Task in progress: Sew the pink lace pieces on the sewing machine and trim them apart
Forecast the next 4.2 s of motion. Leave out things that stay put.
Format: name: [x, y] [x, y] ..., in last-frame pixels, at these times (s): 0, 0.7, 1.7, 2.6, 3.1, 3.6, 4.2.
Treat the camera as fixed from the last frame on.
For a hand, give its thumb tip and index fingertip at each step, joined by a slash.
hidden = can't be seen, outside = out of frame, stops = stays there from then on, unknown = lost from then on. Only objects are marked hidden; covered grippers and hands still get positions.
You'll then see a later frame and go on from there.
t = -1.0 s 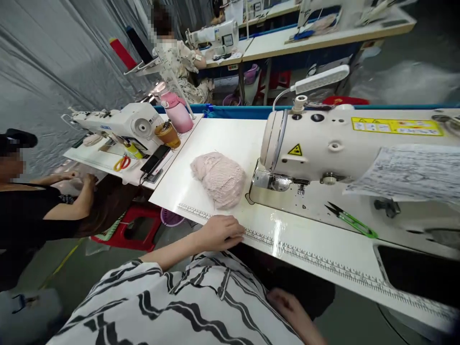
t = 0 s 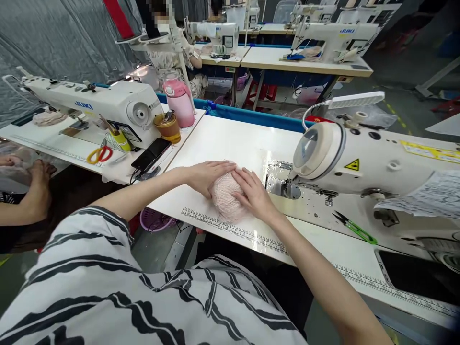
stack of pink lace pieces: [229, 195] [231, 195] [245, 207] [243, 200] hidden hidden [248, 202]
left hand: [213, 199]/[236, 167] [215, 194]/[240, 164] [223, 208]/[244, 185] [239, 204]/[248, 180] unknown
right hand: [233, 192]/[231, 173] [232, 188]/[243, 188] [245, 253]/[239, 255] [384, 295]/[372, 297] outside outside [246, 202]/[251, 177]

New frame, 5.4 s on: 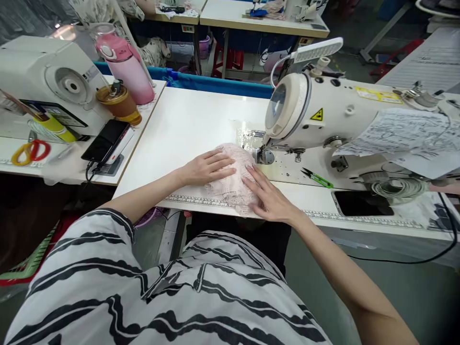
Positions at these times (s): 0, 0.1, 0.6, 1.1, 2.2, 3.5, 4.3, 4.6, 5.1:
stack of pink lace pieces: [231, 177] [233, 177] [232, 168] [213, 141] [210, 145] [200, 144] stops
left hand: [221, 171]/[234, 172] [222, 171]/[235, 171] [222, 170]/[230, 159] [196, 147]/[195, 121] [190, 146]/[188, 123] [189, 116]/[184, 123] [184, 114]/[189, 110] [185, 117]/[190, 106] [172, 144]/[177, 129]
right hand: [248, 199]/[241, 175] [254, 201]/[243, 176] [239, 173]/[234, 161] [225, 145]/[225, 136] [233, 143]/[240, 125] [188, 148]/[202, 130] [203, 133]/[205, 126] [204, 134]/[207, 131] [186, 140]/[185, 134]

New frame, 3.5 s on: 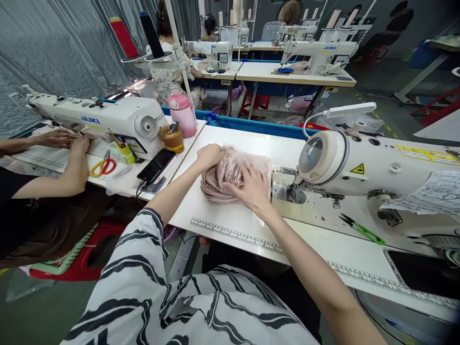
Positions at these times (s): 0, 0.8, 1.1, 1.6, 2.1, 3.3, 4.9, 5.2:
stack of pink lace pieces: [233, 176] [231, 175] [231, 177] [232, 174] [239, 173] [223, 181] [219, 182] [220, 174]
left hand: [226, 152]/[220, 156] [223, 150]/[226, 147] [224, 153]/[228, 144] [209, 174]/[214, 161] [228, 167]/[236, 163] [216, 191]/[209, 177] [205, 173]/[203, 163] [219, 182]/[218, 182]
right hand: [224, 180]/[236, 165] [238, 168]/[239, 162] [238, 169]/[241, 166] [223, 173]/[222, 167] [215, 186]/[210, 183] [222, 178]/[224, 159] [234, 167]/[233, 157] [232, 172]/[223, 172]

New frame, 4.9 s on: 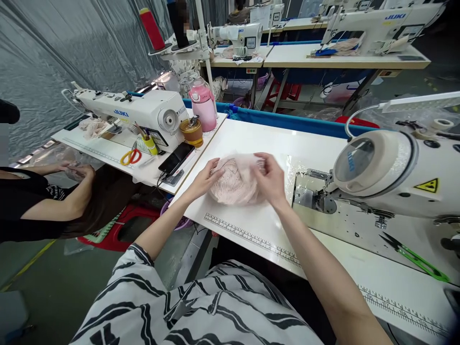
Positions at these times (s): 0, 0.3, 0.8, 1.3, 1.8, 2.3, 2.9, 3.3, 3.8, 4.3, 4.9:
left hand: [223, 170]/[221, 159] [236, 182]/[236, 181] [234, 195]/[230, 161] unknown
right hand: [253, 166]/[254, 155] [252, 172]/[241, 171] [244, 165]/[245, 159] [330, 241]/[323, 223] outside outside outside outside outside outside outside

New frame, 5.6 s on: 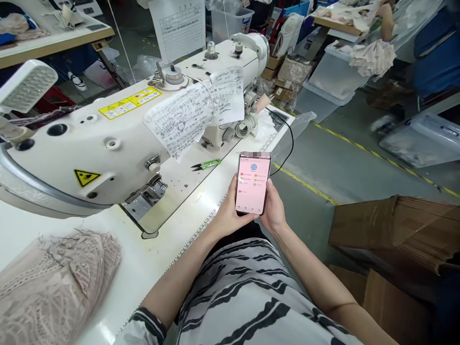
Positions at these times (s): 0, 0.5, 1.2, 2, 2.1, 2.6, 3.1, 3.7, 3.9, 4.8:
left hand: [257, 215]/[237, 172] [257, 214]/[236, 174] [255, 215]/[238, 173] [248, 202]/[240, 173] [248, 202]/[240, 173] [257, 219]/[238, 173] [255, 217]/[236, 173] stops
right hand: [268, 178]/[252, 176] [252, 190]/[251, 181] [253, 188]/[252, 180] [257, 186]/[253, 181] [258, 186]/[254, 181] [262, 183]/[254, 179] [264, 189]/[255, 180] [260, 194]/[254, 181] stops

